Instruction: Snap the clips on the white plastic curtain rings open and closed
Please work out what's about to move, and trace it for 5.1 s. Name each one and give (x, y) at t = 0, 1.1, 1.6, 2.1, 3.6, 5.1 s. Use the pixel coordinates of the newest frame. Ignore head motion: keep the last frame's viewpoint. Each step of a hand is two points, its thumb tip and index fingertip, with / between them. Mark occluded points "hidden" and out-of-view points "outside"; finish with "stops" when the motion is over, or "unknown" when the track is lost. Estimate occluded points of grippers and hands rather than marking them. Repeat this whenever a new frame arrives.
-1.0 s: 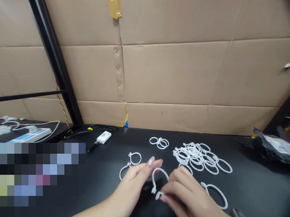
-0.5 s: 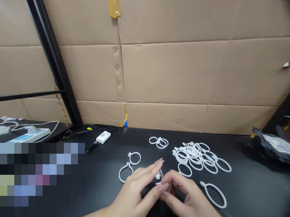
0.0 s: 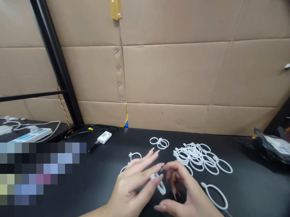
white plastic curtain ring: (159, 184) (165, 194) (165, 207) hidden (172, 195) (169, 196)
left hand: (157, 179)/(164, 167) (158, 188)/(167, 173) (169, 208)/(176, 193) (173, 205)/(188, 191) (159, 189)/(159, 158) (171, 213)/(173, 174)
right hand: (157, 202)/(163, 172) (159, 213)/(157, 174) (163, 215)/(149, 176) unknown

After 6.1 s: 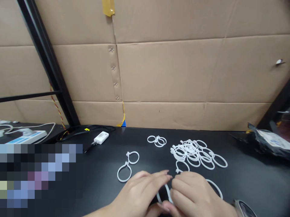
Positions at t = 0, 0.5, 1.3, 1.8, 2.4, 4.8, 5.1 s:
white plastic curtain ring: (164, 195) (163, 195) (164, 199) (164, 200) (166, 202) (158, 211) (156, 197)
left hand: (166, 201)/(172, 177) (169, 211)/(171, 178) outside/(171, 183) (173, 216)/(173, 182) (169, 212)/(175, 194) (162, 198)/(177, 195) (157, 172)/(169, 180)
right hand: (169, 200)/(180, 213) (166, 206)/(180, 210) (168, 209)/(175, 208) (170, 201)/(175, 207) (167, 203)/outside unknown

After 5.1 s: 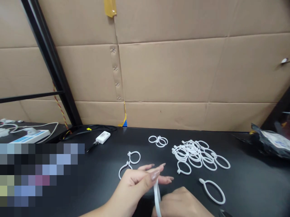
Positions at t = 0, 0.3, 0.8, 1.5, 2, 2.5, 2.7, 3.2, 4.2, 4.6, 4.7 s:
white plastic curtain ring: (157, 198) (157, 195) (157, 193) (159, 192) (160, 186) (159, 190) (159, 186) (193, 147) hidden hidden hidden
white plastic curtain ring: (135, 157) (135, 157) (135, 157) (135, 157) (135, 157) (135, 157) (135, 157) (136, 158) (147, 162) (154, 178) (155, 179)
left hand: (158, 172)/(171, 181) (156, 167)/(168, 177) (156, 166)/(167, 176) (164, 200)/(172, 183) (168, 205)/(167, 169) (164, 190)/(171, 180) (164, 187)/(168, 170) (144, 161)/(139, 144) (144, 146)/(158, 153) (151, 157)/(162, 169) (153, 159)/(164, 169)
right hand: outside outside (161, 213)/outside (166, 202)/(168, 211) (169, 197)/(172, 212) (164, 197)/(160, 206) (164, 197)/(163, 207) (194, 148)/(200, 156) (168, 179)/(164, 168) (170, 184)/(160, 185) (171, 185)/(161, 187)

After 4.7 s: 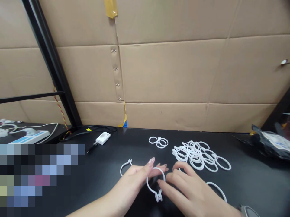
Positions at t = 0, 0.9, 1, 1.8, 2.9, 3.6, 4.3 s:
white plastic curtain ring: (156, 181) (159, 180) (159, 181) (159, 180) (160, 198) (165, 200) (171, 194)
left hand: (154, 160)/(165, 170) (138, 144)/(158, 154) (138, 144)/(158, 153) (163, 177)/(166, 170) (162, 190)/(175, 182) (165, 208)/(174, 180) (162, 195)/(160, 156)
right hand: (173, 187)/(162, 189) (162, 183)/(165, 192) (161, 186)/(163, 193) (163, 191)/(158, 189) (161, 207)/(153, 210) (161, 210)/(155, 177) (169, 193)/(164, 180)

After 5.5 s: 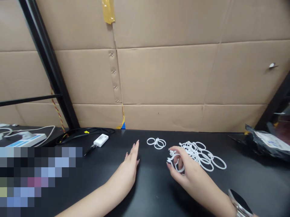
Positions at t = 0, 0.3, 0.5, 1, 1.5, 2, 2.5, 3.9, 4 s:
white plastic curtain ring: (177, 163) (177, 163) (177, 164) (178, 165) (177, 168) (179, 170) hidden hidden hidden
left hand: (137, 161)/(138, 142) (138, 161)/(141, 142) (141, 162)/(144, 143) (143, 164)/(146, 144) (143, 164)/(147, 145) (144, 165)/(147, 145) (144, 166)/(148, 145) (148, 167)/(153, 152) (149, 165)/(153, 152)
right hand: (171, 165)/(170, 152) (171, 163)/(167, 152) (171, 162)/(166, 155) (172, 163)/(173, 169) (170, 163)/(178, 176) (172, 167)/(169, 171) (179, 166)/(168, 146) (183, 146)/(179, 137) (182, 146)/(179, 137)

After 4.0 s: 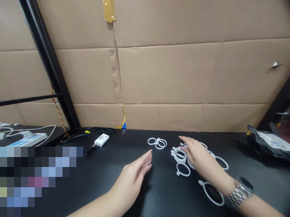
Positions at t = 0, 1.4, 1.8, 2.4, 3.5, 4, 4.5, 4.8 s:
white plastic curtain ring: hidden (153, 189) (156, 189) (157, 194) (161, 205) (160, 202) hidden hidden
left hand: (150, 165)/(154, 152) (158, 185)/(166, 173) (159, 186)/(166, 176) (159, 188)/(170, 179) (165, 210)/(170, 173) (168, 204)/(177, 184) (155, 173)/(160, 159) (146, 158)/(151, 154)
right hand: (183, 146)/(180, 137) (153, 205)/(154, 214) unknown

